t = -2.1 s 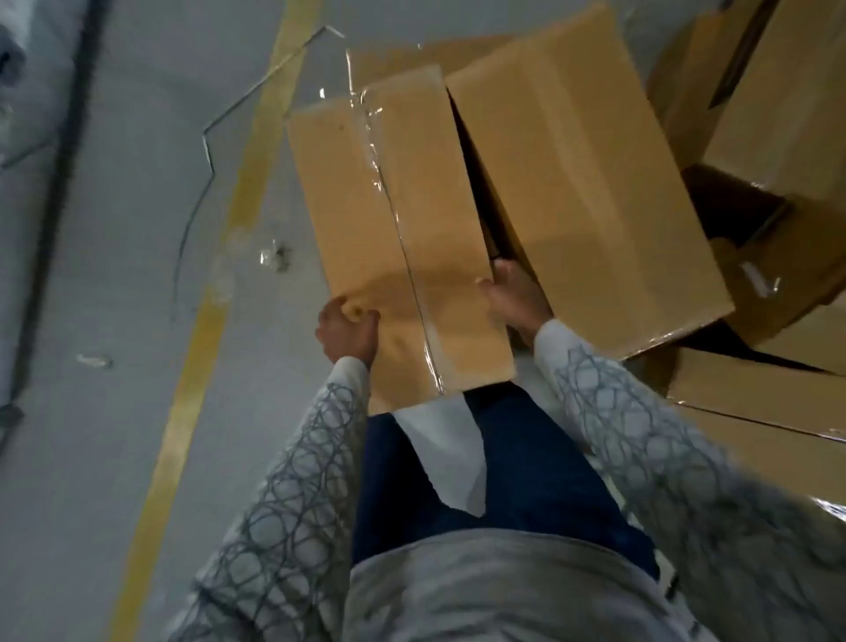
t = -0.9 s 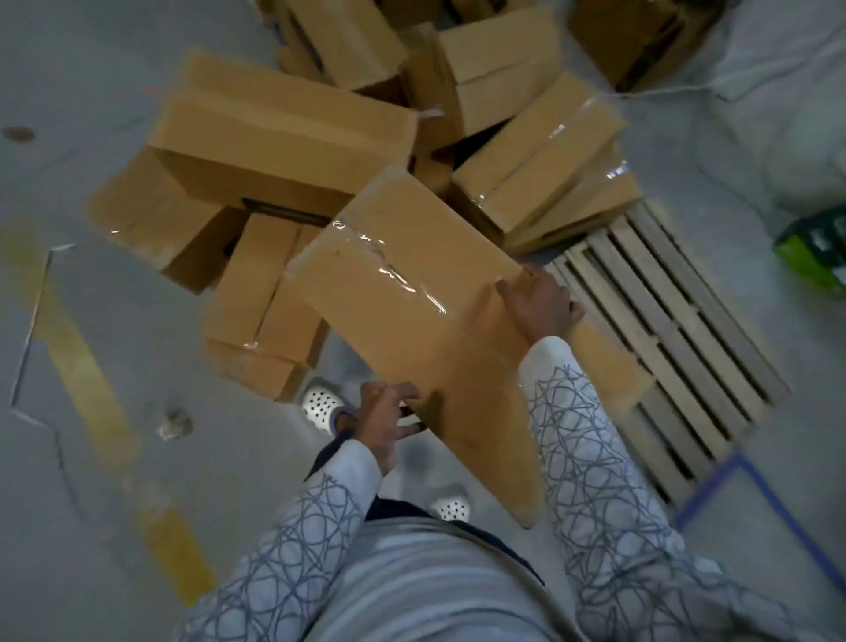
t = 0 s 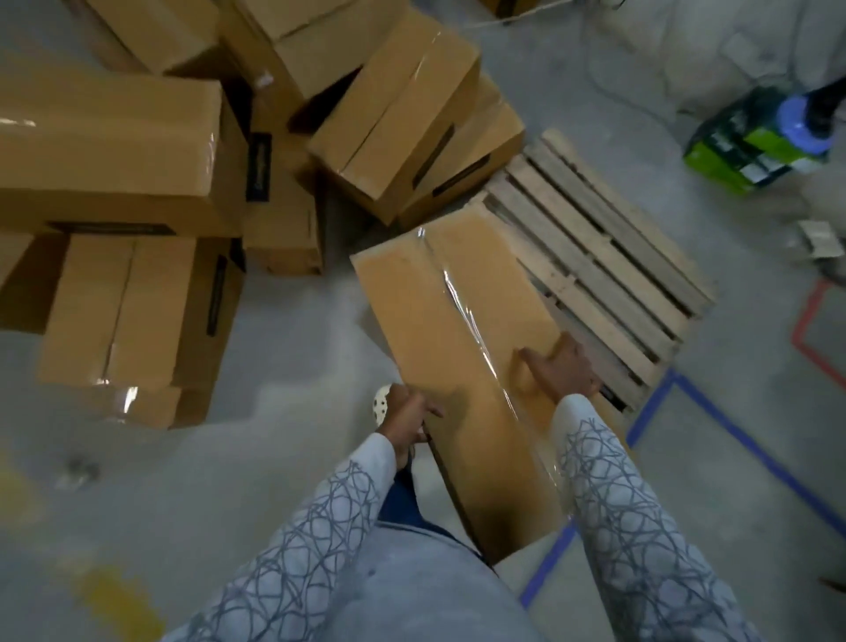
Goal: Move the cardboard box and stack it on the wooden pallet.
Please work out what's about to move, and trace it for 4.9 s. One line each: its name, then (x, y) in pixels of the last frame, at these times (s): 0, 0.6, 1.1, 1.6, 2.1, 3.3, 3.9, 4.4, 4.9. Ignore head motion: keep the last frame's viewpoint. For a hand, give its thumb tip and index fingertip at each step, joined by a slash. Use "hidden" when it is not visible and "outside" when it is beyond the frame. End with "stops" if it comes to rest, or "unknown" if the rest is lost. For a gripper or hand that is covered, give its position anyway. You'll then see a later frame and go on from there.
cardboard box with shiny clear tape: (478, 364) (469, 326) (476, 325) (478, 312) (471, 315) (468, 307) (468, 303) (467, 300) (460, 300)
left hand: (434, 409)/(436, 398) (463, 355)/(452, 349) (464, 354)/(447, 344) (463, 345)/(434, 343) (460, 342)/(434, 338) (456, 337)/(428, 338) (452, 334)/(425, 335) (451, 334)/(424, 334) (478, 371)/(454, 361)
right hand: (518, 347)/(563, 334) (496, 300)/(519, 304) (486, 302)/(509, 290) (474, 290)/(494, 276) (469, 289)/(490, 273) (464, 284)/(485, 265) (462, 281)/(483, 263) (463, 282)/(482, 261) (457, 333)/(469, 307)

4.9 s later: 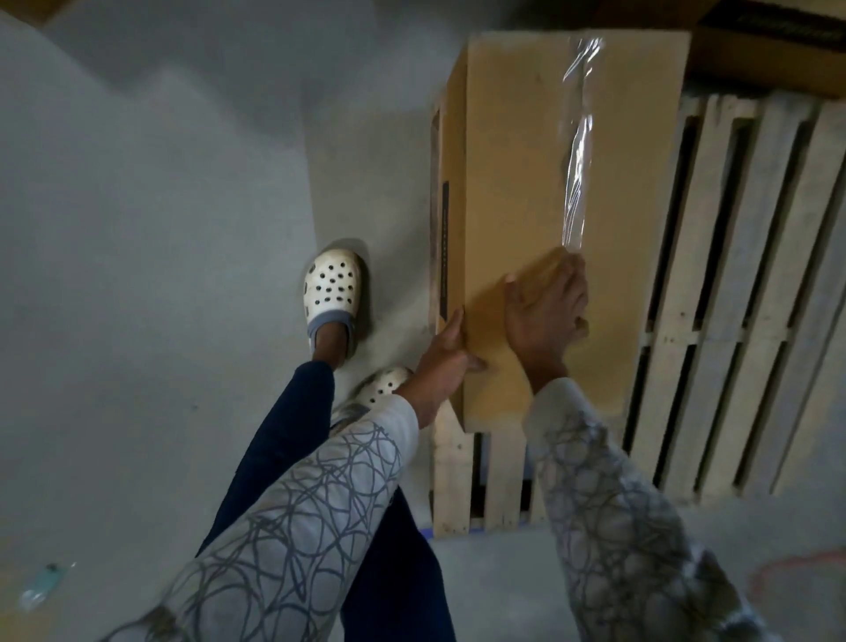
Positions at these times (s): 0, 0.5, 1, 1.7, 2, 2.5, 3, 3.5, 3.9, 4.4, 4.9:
left hand: (483, 370)/(463, 312) (455, 429)/(456, 364) outside/(255, 641) unknown
right hand: (513, 278)/(572, 259) (473, 376)/(514, 345) (482, 640)/(481, 559) unknown

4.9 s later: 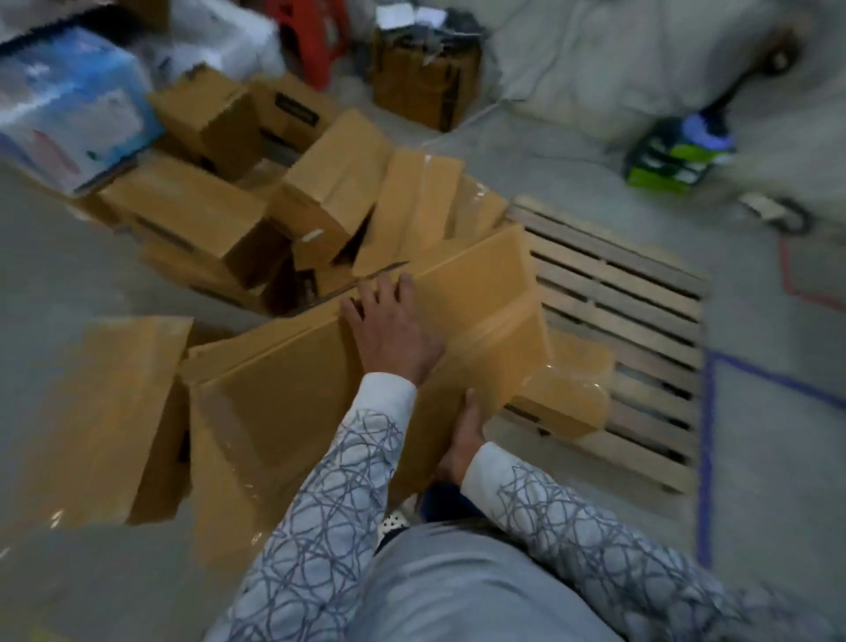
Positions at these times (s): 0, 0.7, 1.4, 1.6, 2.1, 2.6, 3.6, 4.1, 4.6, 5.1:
cardboard box with wide matte tape: (370, 390) (717, 496) outside outside outside (831, 363) (698, 426) (694, 427) (680, 424) (675, 420)
left hand: (427, 330)/(403, 278) (831, 482)/(818, 423) outside outside outside outside (753, 451)/(717, 456) (733, 445)/(696, 455) (717, 444)/(678, 455) (704, 445)/(673, 454)
right hand: (467, 383)/(430, 412) (828, 560)/(749, 551) outside outside outside outside (722, 399)/(709, 391) (707, 396)/(692, 382) (693, 398)/(677, 382) (688, 395)/(672, 377)

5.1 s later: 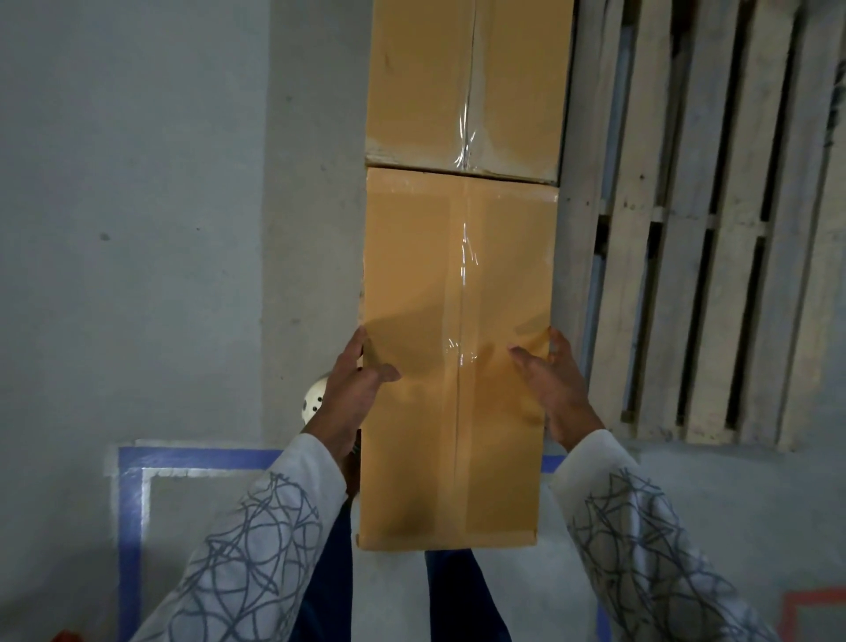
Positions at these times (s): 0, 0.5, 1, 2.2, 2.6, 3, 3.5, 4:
left hand: (398, 371)/(369, 327) (400, 368)/(375, 321) (393, 364)/(361, 318) (396, 365)/(367, 320) (400, 365)/(363, 320) (402, 368)/(358, 323) (397, 377)/(358, 328) (414, 459)/(371, 385)
right hand: (507, 341)/(544, 328) (505, 340)/(542, 325) (496, 343)/(539, 323) (492, 342)/(540, 321) (489, 346)/(548, 322) (491, 355)/(550, 324) (493, 357)/(552, 327) (507, 409)/(549, 377)

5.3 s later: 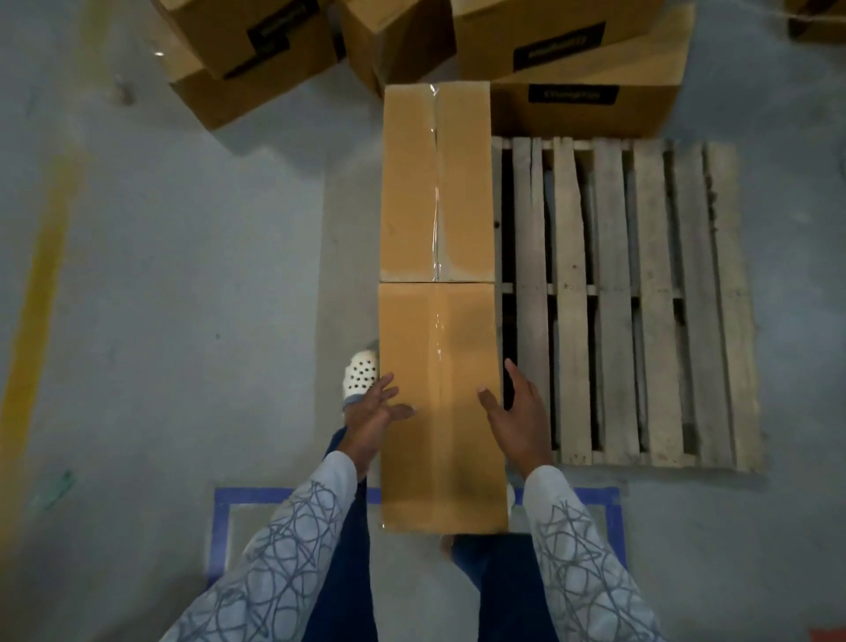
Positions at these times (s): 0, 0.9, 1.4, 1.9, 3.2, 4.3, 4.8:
cardboard box with wide matte tape: (442, 404) (436, 387) (434, 387) (434, 392) (439, 403) (432, 397) (440, 381)
left hand: (417, 414)/(398, 379) (411, 323)/(395, 303) (419, 314)/(390, 304) (410, 317)/(384, 305) (411, 327)/(391, 279) (397, 364)/(376, 311) (387, 501)/(339, 433)
right hand: (481, 385)/(511, 359) (469, 328)/(504, 323) (469, 326)/(505, 318) (465, 325)/(507, 318) (465, 310)/(492, 282) (443, 380)/(474, 345) (459, 497)/(484, 437)

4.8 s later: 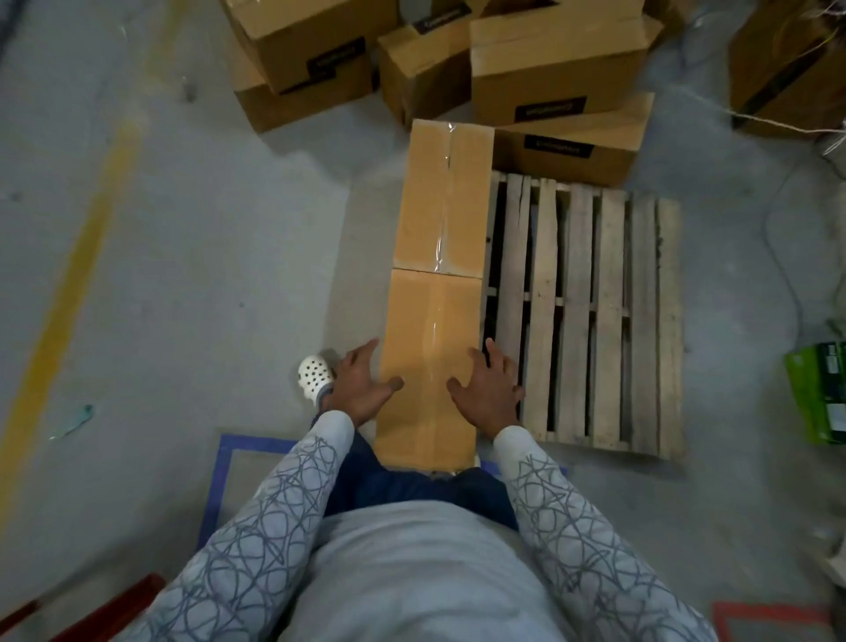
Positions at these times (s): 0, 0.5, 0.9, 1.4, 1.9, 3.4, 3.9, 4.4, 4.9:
cardboard box with dark centre seam: (311, 33) (311, 33) (311, 33) (311, 33) (311, 33) (332, 21) (324, 14) outside outside
left hand: (404, 379)/(374, 340) (302, 353)/(288, 313) (203, 283)/(199, 253) (214, 163)/(215, 150) outside outside outside outside outside
right hand: (450, 379)/(469, 350) (332, 345)/(354, 328) (229, 272)/(256, 260) (228, 153)/(250, 155) outside outside/(335, 4) outside outside outside

